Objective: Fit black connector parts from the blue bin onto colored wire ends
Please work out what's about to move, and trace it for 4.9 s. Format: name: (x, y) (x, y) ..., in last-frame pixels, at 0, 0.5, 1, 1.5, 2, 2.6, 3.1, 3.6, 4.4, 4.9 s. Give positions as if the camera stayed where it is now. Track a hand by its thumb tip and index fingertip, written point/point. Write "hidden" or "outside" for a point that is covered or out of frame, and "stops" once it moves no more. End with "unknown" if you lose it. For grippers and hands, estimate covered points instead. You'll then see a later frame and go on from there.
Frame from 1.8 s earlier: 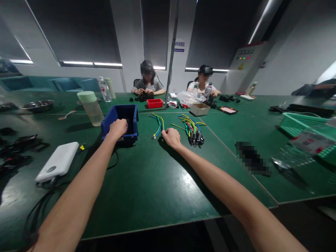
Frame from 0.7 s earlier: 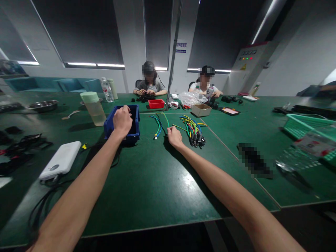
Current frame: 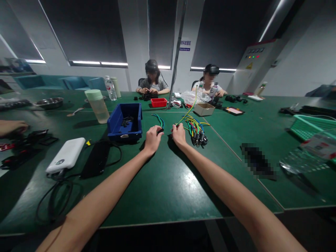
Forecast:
yellow-green striped wire: (188, 112) (195, 117) (203, 123) (203, 135) (208, 128) (204, 127) (201, 125) (201, 123) (197, 122) (194, 122)
right hand: (174, 126)/(174, 127) (172, 127)/(173, 128) (173, 126)/(176, 126) (167, 128)/(169, 129) (172, 126)/(174, 128) (170, 127)/(171, 129) (168, 128)/(170, 130) (168, 129)/(169, 130) (167, 129)/(169, 130) (165, 128)/(167, 130)

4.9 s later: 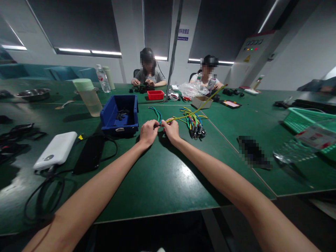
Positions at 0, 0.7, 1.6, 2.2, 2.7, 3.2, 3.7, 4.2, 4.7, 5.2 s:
yellow-green striped wire: (193, 114) (190, 112) (192, 114) (190, 112) (194, 114) (197, 117) (197, 123) (197, 120) (195, 115) (196, 120)

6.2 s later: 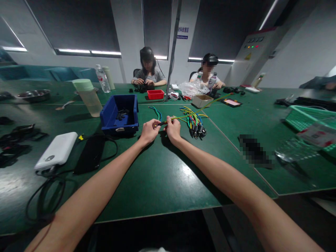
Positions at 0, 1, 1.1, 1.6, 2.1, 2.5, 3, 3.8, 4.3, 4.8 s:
yellow-green striped wire: (194, 121) (189, 123) (193, 116) (191, 119) (192, 121) (196, 114) (192, 108) (185, 106) (177, 106) (172, 108)
left hand: (160, 127)/(161, 124) (159, 126)/(159, 123) (159, 126)/(160, 123) (161, 126)/(161, 124) (158, 126)/(162, 123) (158, 126)/(161, 123) (157, 125)/(159, 122) (157, 126)/(159, 124) (157, 130)/(159, 129) (156, 130)/(158, 130)
right hand: (168, 116)/(167, 122) (161, 120)/(166, 118) (161, 120)/(166, 118) (162, 120)/(167, 118) (163, 120)/(167, 118) (163, 119)/(167, 118) (161, 120)/(165, 117) (162, 121)/(166, 116) (162, 124)/(165, 124) (161, 126)/(165, 117)

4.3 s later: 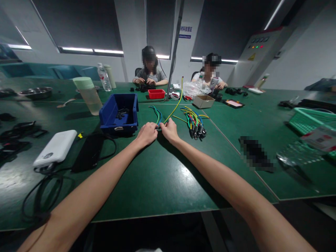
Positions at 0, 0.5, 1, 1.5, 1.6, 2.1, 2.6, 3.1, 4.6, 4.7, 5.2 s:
yellow-green striped wire: (177, 106) (171, 108) (175, 106) (179, 113) (181, 116) (191, 117) (196, 110) (193, 115) (198, 117) (198, 117) hidden
black connector sleeve: (159, 128) (158, 127) (162, 130) (167, 140) (169, 144) (183, 145) (197, 133) (199, 132) (203, 132) (203, 132) hidden
green wire with yellow terminal: (158, 115) (158, 115) (158, 115) (158, 115) (158, 115) (158, 115) (158, 115) (158, 115) (159, 116) (159, 116) (177, 114)
left hand: (156, 130)/(158, 128) (155, 130)/(157, 130) (154, 129)/(157, 130) (154, 130)/(157, 130) (153, 130)/(157, 130) (153, 131)/(157, 130) (153, 130)/(157, 131) (153, 131)/(157, 131) (153, 126)/(154, 123) (153, 125)/(153, 122) (156, 124)/(157, 124)
right hand: (161, 123)/(164, 124) (160, 126)/(165, 117) (163, 126)/(166, 121) (169, 135)/(172, 128) (171, 138)/(175, 131) (185, 139)/(186, 133) (195, 129)/(197, 127) (197, 128)/(197, 129) (167, 127)/(165, 128) (170, 125)/(167, 126) (168, 120)/(167, 122)

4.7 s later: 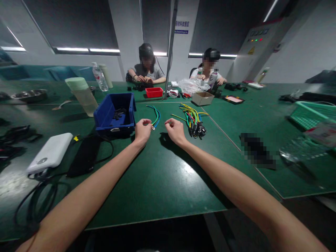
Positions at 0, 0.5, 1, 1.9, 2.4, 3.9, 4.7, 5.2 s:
green wire with yellow terminal: (157, 115) (174, 112) (183, 110) (176, 111) (174, 110) (171, 108) (174, 108) (183, 114)
black connector sleeve: hidden hidden hidden hidden hidden hidden (122, 99) (154, 126)
left hand: (151, 125)/(151, 122) (153, 124)/(155, 124) (154, 126)/(159, 123) unknown
right hand: (168, 124)/(165, 125) (166, 119)/(165, 121) (172, 119)/(172, 118) (168, 121)/(167, 121) (166, 122)/(165, 122) (164, 124)/(163, 123) (165, 122)/(165, 122) (172, 117)/(172, 118)

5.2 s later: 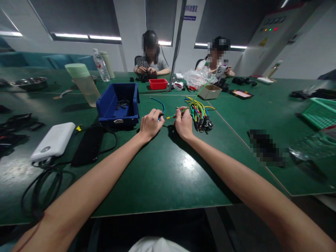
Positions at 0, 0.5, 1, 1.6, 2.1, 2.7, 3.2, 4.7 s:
green wire with yellow terminal: (191, 106) (194, 105) (199, 102) (199, 100) (199, 100) (196, 99) stops
black connector sleeve: (160, 118) (162, 117) (163, 116) (163, 117) (163, 116) (163, 117) (164, 117) (166, 117)

